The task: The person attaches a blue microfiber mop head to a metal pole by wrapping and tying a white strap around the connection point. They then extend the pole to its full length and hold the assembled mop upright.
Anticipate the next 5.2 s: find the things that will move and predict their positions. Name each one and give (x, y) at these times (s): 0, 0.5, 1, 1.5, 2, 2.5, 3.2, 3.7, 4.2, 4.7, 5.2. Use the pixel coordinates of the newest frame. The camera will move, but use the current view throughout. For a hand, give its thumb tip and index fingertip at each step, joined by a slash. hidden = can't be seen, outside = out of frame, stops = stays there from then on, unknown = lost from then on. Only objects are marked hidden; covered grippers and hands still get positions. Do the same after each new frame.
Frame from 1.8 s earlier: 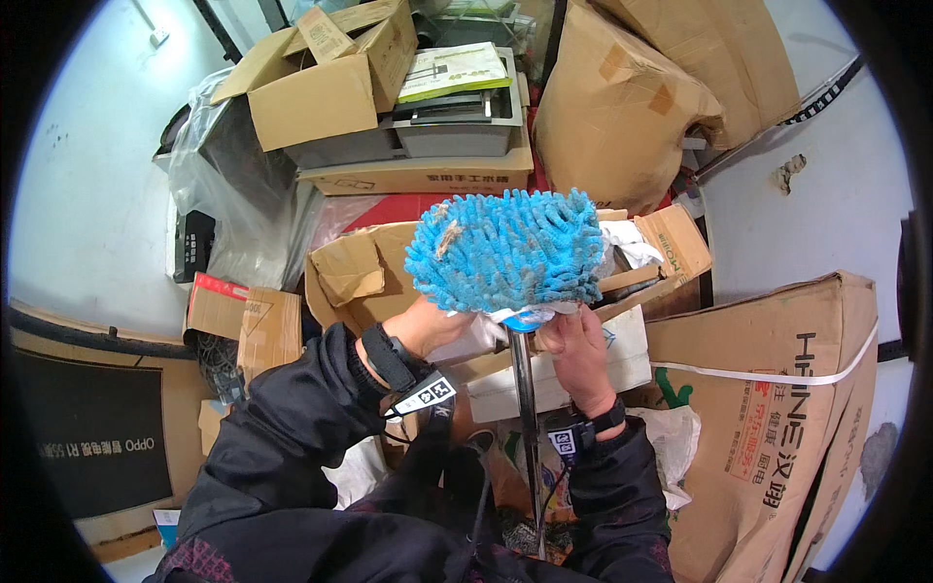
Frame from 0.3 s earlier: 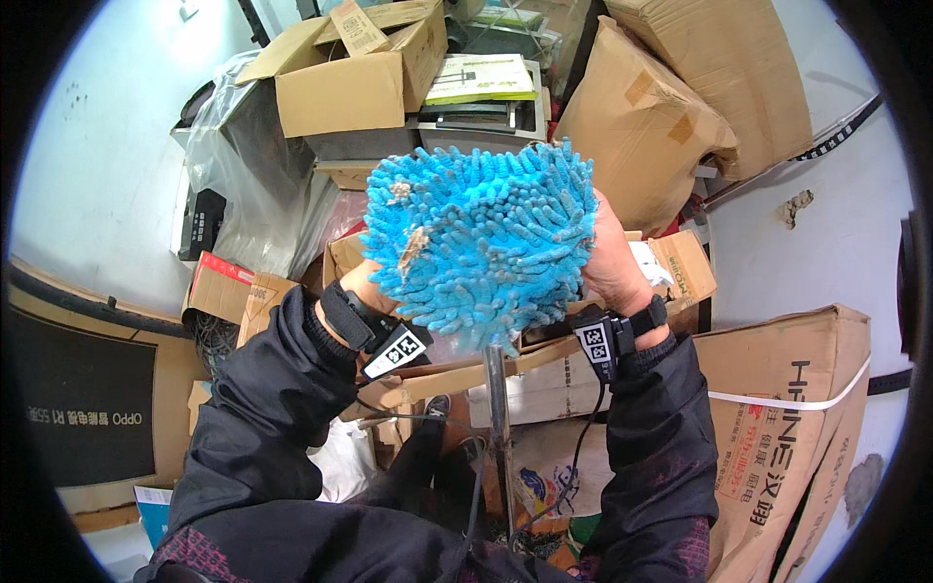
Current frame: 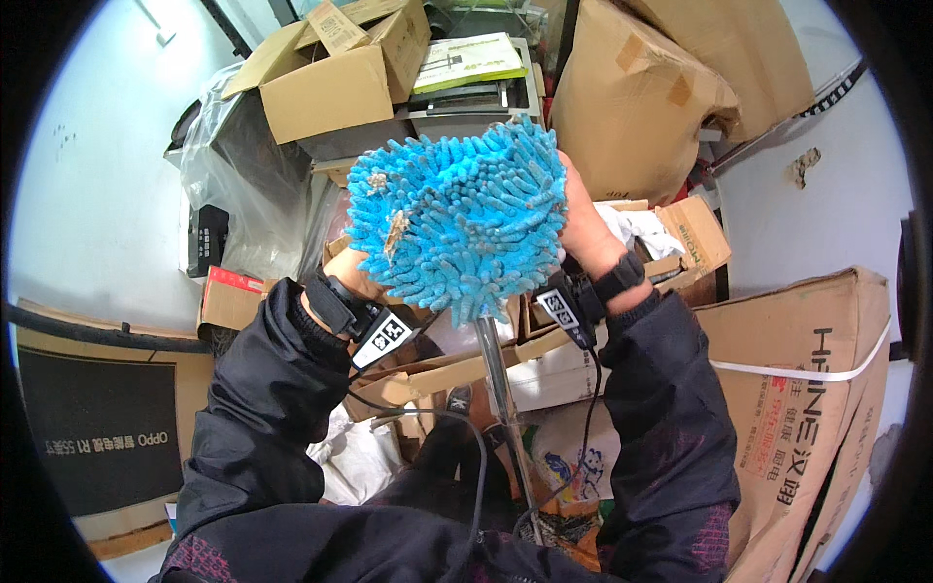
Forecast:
blue microfiber mop with metal pole and white straps: (462, 240) (454, 275) (413, 251) (476, 249) (482, 255) (463, 261) (468, 244) stops
left hand: (417, 188)/(466, 185) (406, 207)/(461, 210) (376, 226)/(397, 214) (451, 244)/(443, 251) (465, 262)/(462, 254) (464, 208)/(468, 194) (462, 287)/(457, 262) (461, 261)/(462, 260) (464, 193)/(477, 205) (463, 162)/(474, 173) (477, 169)/(481, 190)
right hand: (507, 185)/(501, 151) (509, 164)/(496, 151) (466, 439)/(484, 428) (519, 435)/(510, 441) (532, 348)/(537, 323) (488, 284)/(500, 283) (484, 272)/(489, 273) (504, 230)/(505, 226) (475, 188)/(479, 180) (479, 178)/(483, 174) (468, 168)/(474, 159)

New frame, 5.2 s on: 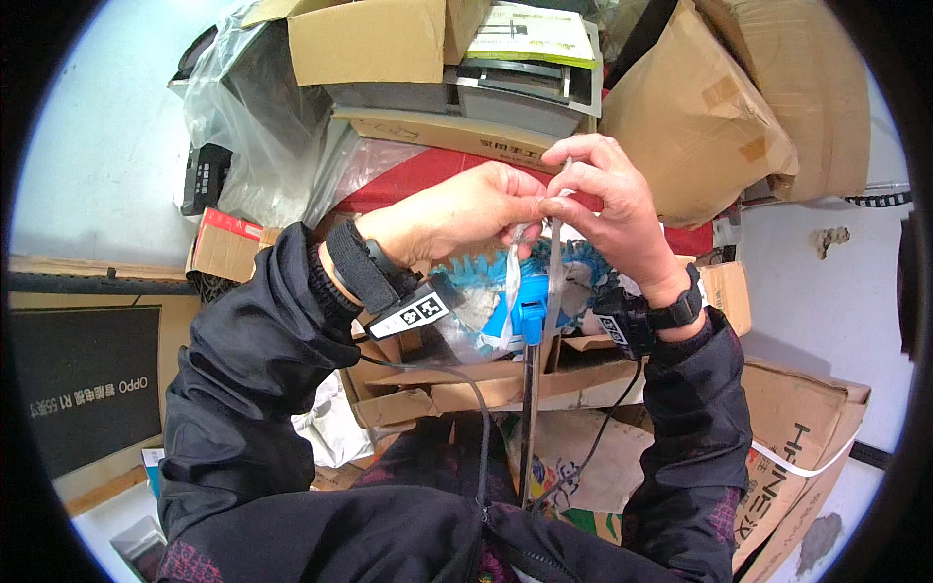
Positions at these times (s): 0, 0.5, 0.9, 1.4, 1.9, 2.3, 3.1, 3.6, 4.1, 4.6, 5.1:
blue microfiber mop with metal pole and white straps: (529, 299) (528, 301) (525, 304) (529, 302) (536, 298) (546, 306) (538, 280) (538, 263) (531, 273) (525, 258) (525, 244)
left hand: (557, 204)/(554, 228) (567, 217)/(560, 247) (554, 264)/(550, 264) (518, 258)/(530, 251) (435, 289)/(422, 285) (483, 286)/(489, 298) (458, 343)/(449, 339) (434, 301)/(434, 298) (472, 354)/(462, 342) (467, 344)/(446, 347) (455, 335)/(437, 335)
right hand: (547, 201)/(557, 193) (562, 203)/(581, 216) (582, 267)/(583, 257) (571, 260)/(577, 251) (637, 317)/(642, 340) (673, 313)/(647, 341) (675, 269)/(667, 306) (673, 251)/(658, 288) (674, 260)/(658, 297) (659, 244)/(653, 281) (668, 235)/(664, 271)

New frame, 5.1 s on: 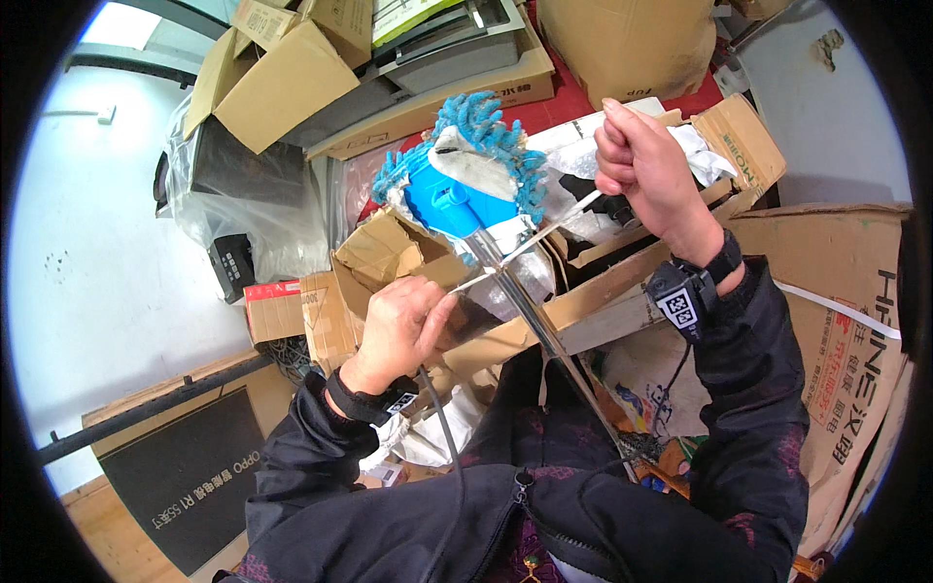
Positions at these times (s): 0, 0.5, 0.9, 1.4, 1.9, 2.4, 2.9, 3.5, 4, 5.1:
blue microfiber mop with metal pole and white straps: (459, 189) (481, 238) (494, 254) (502, 258) (486, 238) (494, 192) (444, 204) (485, 214) (482, 225) (495, 244)
left hand: (451, 304)/(434, 312) (439, 231)/(419, 180) (460, 249)/(454, 232) (404, 263)/(421, 265) (349, 258)/(353, 244) (494, 324)/(495, 293) (489, 304)/(493, 291) (493, 289)/(494, 277) (492, 299)/(470, 269) (529, 329)/(531, 321)
right hand: (611, 100)/(629, 142) (613, 231)/(606, 220) (609, 342)/(623, 322) (574, 382)/(577, 379) (570, 372)/(569, 376) (551, 362)/(570, 358) (540, 356)/(566, 358) (556, 320)/(577, 313) (567, 278)/(578, 301) (568, 313)/(569, 299)

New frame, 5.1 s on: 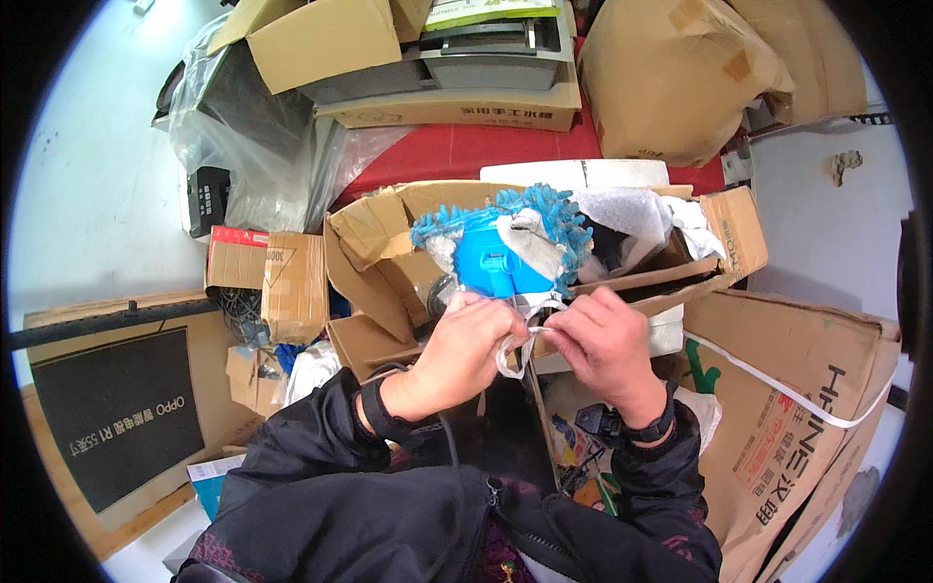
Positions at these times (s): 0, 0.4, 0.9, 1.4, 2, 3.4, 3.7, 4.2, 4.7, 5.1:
blue microfiber mop with metal pole and white straps: (500, 255) (495, 258) (493, 261) (493, 262) (491, 264) (506, 268) (507, 272) (518, 266) (513, 245) (476, 252)
left hand: (509, 342)/(516, 336) (513, 340)/(513, 336) (515, 323)/(506, 323) (511, 326)/(505, 321) (506, 343)/(509, 324) (472, 355)/(471, 346) (487, 360)/(484, 364) (487, 358)/(473, 362) (477, 324)/(469, 330) (459, 300)/(459, 305)
right hand: (551, 336)/(556, 324) (558, 332)/(569, 327) (531, 346)/(540, 311) (597, 311)/(625, 287) (524, 341)/(533, 338) (564, 338)/(588, 337) (624, 329)/(599, 356) (612, 269)/(607, 308) (606, 256)/(595, 286) (545, 434)/(550, 416)

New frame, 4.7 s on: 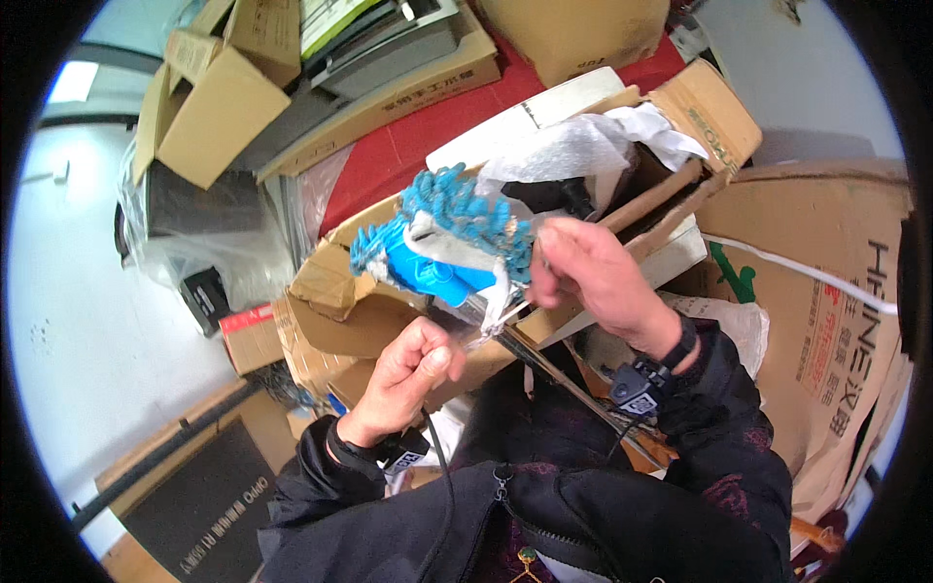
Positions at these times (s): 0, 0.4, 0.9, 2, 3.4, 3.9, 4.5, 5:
blue microfiber mop with metal pole and white straps: (445, 255) (430, 263) (347, 183) outside hidden hidden (419, 397) (462, 219)
left hand: (444, 349)/(442, 355) (420, 329)/(424, 332) (251, 423)/(221, 391) unknown
right hand: (553, 222)/(555, 259) (583, 406)/(585, 384) (558, 438)/(578, 439) (626, 542)/(644, 543) (633, 568)/(650, 572) (624, 564)/(643, 565) (613, 474)/(636, 475) (600, 436)/(622, 430)

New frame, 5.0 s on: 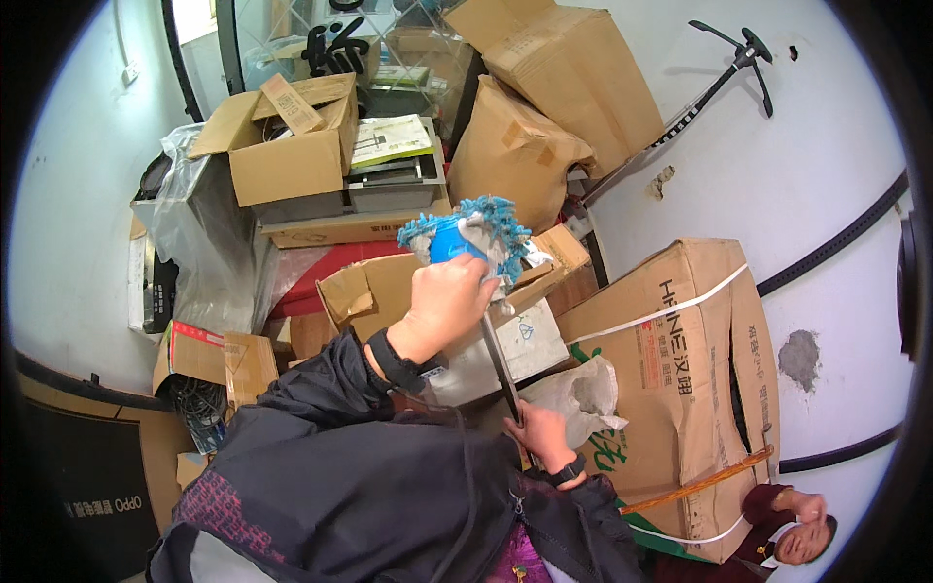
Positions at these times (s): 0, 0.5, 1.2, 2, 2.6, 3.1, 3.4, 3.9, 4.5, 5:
blue microfiber mop with metal pole and white straps: (464, 245) (475, 230) (491, 199) (491, 200) (509, 198) (499, 223) (535, 208) (533, 229) (524, 213) (551, 205)
left hand: (496, 283)/(479, 280) (395, 165)/(397, 166) (471, 264)/(470, 247) (448, 313)/(452, 303) (528, 281)/(520, 259) (543, 327)/(523, 326) (439, 299)/(439, 252) (515, 231)/(523, 197) (500, 295)/(508, 253) (532, 186)/(508, 167)
right hand: (506, 422)/(520, 417) (514, 399)/(529, 397) (517, 375)/(532, 377) (521, 381)/(539, 387) (534, 393)/(551, 405) (537, 400)/(552, 401) (554, 393)/(567, 395) (544, 422)/(558, 419) (554, 424)/(568, 424) (563, 413)/(575, 419)

